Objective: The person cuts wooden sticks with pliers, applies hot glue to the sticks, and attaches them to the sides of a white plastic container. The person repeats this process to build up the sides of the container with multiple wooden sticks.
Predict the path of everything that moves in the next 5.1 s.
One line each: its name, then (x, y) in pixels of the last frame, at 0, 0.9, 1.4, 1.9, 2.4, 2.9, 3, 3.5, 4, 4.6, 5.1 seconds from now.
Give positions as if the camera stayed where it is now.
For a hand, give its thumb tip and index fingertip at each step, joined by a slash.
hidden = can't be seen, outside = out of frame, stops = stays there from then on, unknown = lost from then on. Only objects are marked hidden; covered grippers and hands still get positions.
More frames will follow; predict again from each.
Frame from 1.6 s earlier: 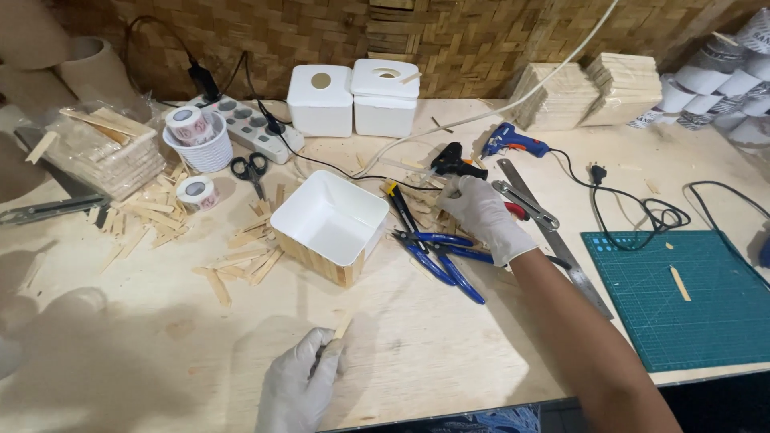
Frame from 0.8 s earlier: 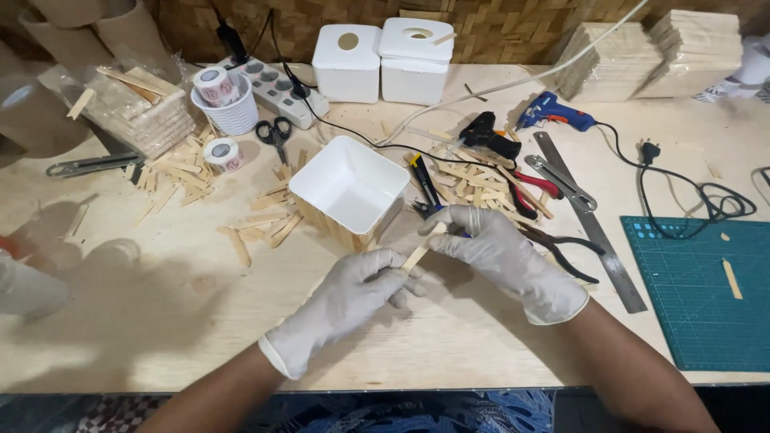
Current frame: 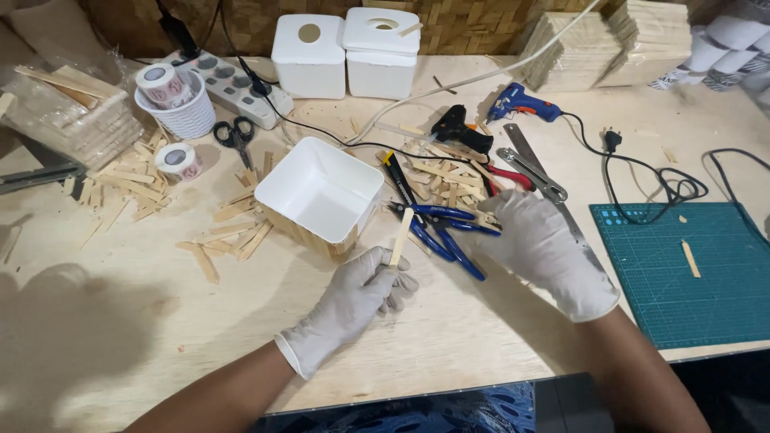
wooden craft stick: (401, 239) (374, 224) (383, 229) (433, 269) (415, 266) (433, 265) (430, 265) (447, 278) (410, 270) (414, 278) (394, 273)
left hand: (396, 272)/(407, 273) (373, 254)/(385, 246) (381, 261)/(396, 254) (412, 303)/(427, 296) (407, 251)/(414, 235) (348, 246)/(368, 244) (372, 252)/(373, 236) (352, 207)/(340, 212) (382, 252)/(368, 266) (381, 260)/(383, 278) (370, 277)/(360, 282)
right hand: (464, 240)/(482, 210) (463, 300)/(490, 237) (473, 283)/(505, 246) (424, 304)/(424, 283) (420, 287)/(414, 292) (435, 281)/(426, 295) (433, 280)/(424, 295) (438, 279)/(433, 293) (444, 277)/(436, 281) (444, 273)/(436, 277) (435, 270)/(434, 277)

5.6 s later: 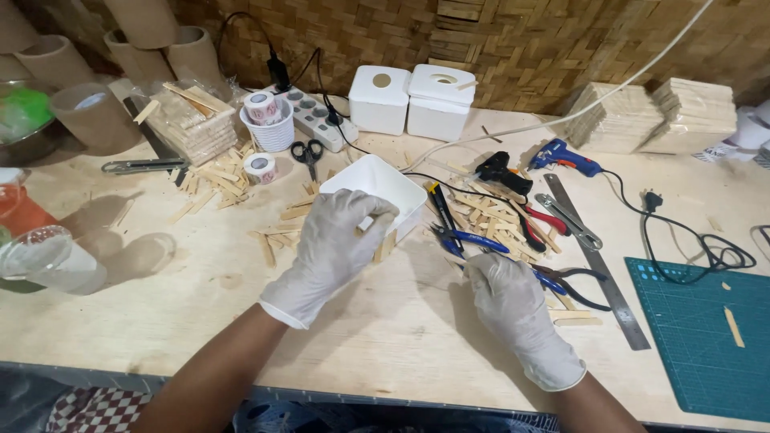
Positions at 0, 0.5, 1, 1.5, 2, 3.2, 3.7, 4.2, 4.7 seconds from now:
wooden craft stick: (464, 268) (479, 220) (453, 219) (428, 244) (419, 247) (410, 217) (413, 212) (412, 214) (417, 223)
open white container clad with sticks: (375, 192) (373, 197) (408, 207) (406, 210) (405, 208) (385, 180) (383, 192) (385, 197) (389, 204)
blue-handled cutting pliers: (541, 278) (541, 278) (541, 278) (541, 278) (541, 278) (541, 278) (541, 278) (529, 273) (448, 273)
left hand: (391, 223)/(390, 218) (391, 244)/(385, 233) (421, 251)/(414, 233) (432, 259)/(424, 245) (416, 223)/(414, 257) (385, 212)/(388, 224) (375, 206)/(386, 207) (373, 212)/(385, 195) (378, 222)/(391, 203)
right hand: (473, 274)/(470, 267) (495, 229)/(486, 228) (473, 233)/(472, 229) (447, 251)/(452, 243) (432, 256)/(440, 252) (489, 225)/(491, 219) (501, 312)/(537, 269) (527, 287)/(550, 288) (462, 291)/(438, 280)

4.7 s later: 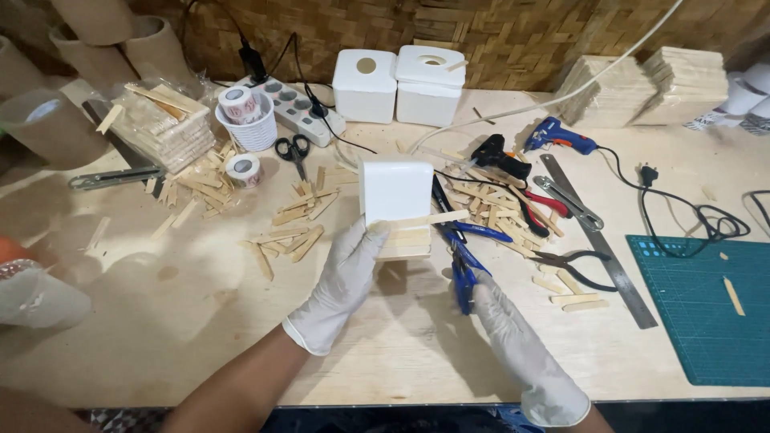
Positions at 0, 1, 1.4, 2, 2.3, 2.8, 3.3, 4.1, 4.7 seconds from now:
wooden craft stick: (425, 221) (439, 235) (439, 236) (435, 236) (437, 240) (430, 244) (448, 243) (432, 222) (436, 229)
open white container clad with sticks: (396, 206) (416, 208) (414, 218) (413, 219) (410, 224) (419, 224) (419, 225) (397, 211) (398, 208)
blue-handled cutting pliers: (462, 272) (568, 234) (557, 255) (535, 237) (530, 236) (493, 219) (561, 245) (487, 256) (461, 244)
left hand: (385, 225)/(394, 201) (400, 235)/(413, 209) (397, 233)/(414, 212) (408, 228)/(413, 206) (416, 237)/(414, 212) (420, 241)/(419, 213) (411, 235)/(417, 212) (397, 232)/(400, 209) (399, 238)/(403, 210)
right hand: (478, 288)/(449, 276) (485, 233)/(501, 225) (479, 233)/(488, 226) (473, 241)/(489, 228) (472, 238)/(488, 226) (474, 238)/(490, 226) (482, 241)/(496, 229) (477, 267)/(456, 255) (461, 273)/(446, 273)

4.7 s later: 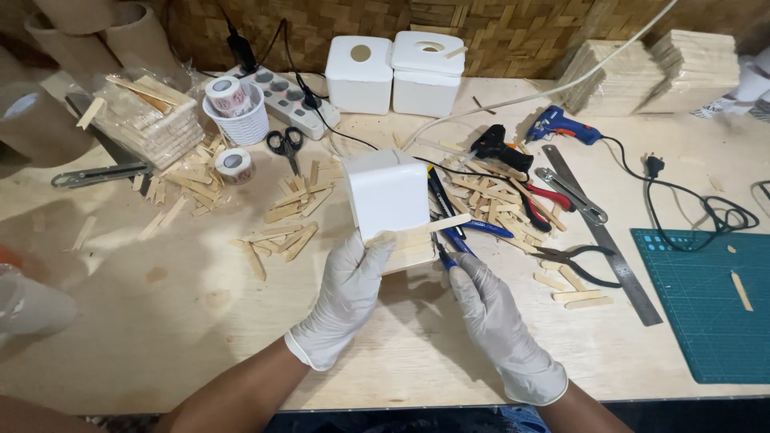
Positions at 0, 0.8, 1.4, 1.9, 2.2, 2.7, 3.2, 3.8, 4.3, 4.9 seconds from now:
wooden craft stick: (428, 229) (426, 232) (427, 232) (431, 234) (433, 236) (434, 229) (473, 204) (498, 199) (476, 205) (468, 222)
open white container clad with sticks: (389, 207) (388, 204) (390, 203) (393, 206) (396, 206) (393, 209) (361, 202) (347, 206) stops
blue-handled cutting pliers: (445, 257) (452, 255) (454, 256) (459, 262) (461, 268) (463, 255) (495, 247) (511, 244) (497, 245) (476, 258)
left hand: (390, 239)/(395, 208) (395, 243)/(402, 212) (397, 241)/(403, 213) (399, 245)/(406, 219) (398, 248)/(405, 227) (396, 243)/(400, 214) (397, 243)/(387, 215) (244, 275)/(228, 289) (397, 197)/(407, 193) (453, 231)/(453, 240)
right hand: (455, 273)/(440, 272) (453, 273)/(447, 254) (451, 272)/(446, 265) (454, 273)/(458, 257) (457, 276)/(460, 273) (464, 269)/(460, 277) (496, 250)/(483, 262) (512, 249)/(495, 255) (499, 255)/(488, 260) (477, 268)/(480, 255)

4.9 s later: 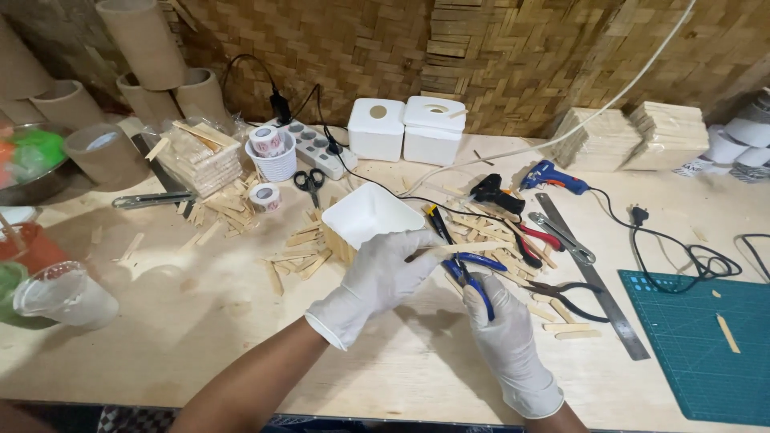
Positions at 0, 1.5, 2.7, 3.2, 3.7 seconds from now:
wooden craft stick: (461, 248) (438, 253) (436, 254) (436, 255) (425, 248)
blue-handled cutting pliers: (469, 283) (461, 283) (459, 283) (460, 285) (529, 268)
left hand: (445, 251)/(446, 260) (421, 259)/(427, 266) (421, 262)/(425, 273) (421, 263)/(424, 269) (412, 253)/(408, 267)
right hand: (469, 291)/(474, 281) (460, 293)/(466, 296) (455, 295)/(457, 297) (455, 296)/(461, 296) (525, 269)/(526, 270)

